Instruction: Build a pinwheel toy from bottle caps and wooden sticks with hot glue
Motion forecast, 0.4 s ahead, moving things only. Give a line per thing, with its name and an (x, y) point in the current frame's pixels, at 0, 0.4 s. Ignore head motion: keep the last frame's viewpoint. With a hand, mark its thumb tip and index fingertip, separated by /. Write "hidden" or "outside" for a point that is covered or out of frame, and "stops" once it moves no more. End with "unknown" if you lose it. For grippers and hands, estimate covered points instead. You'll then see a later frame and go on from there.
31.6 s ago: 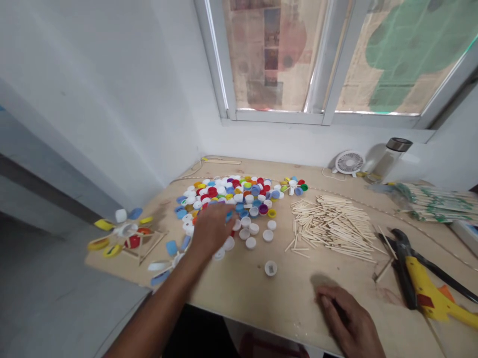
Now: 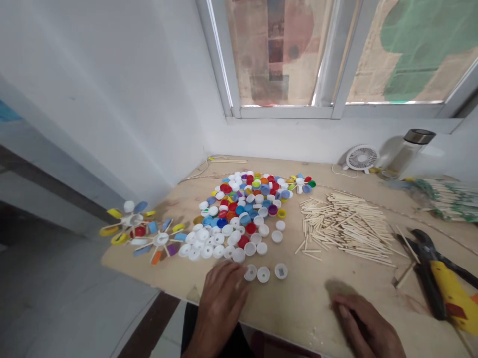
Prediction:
left hand: (243, 288)/(249, 273) (256, 288)/(265, 287)

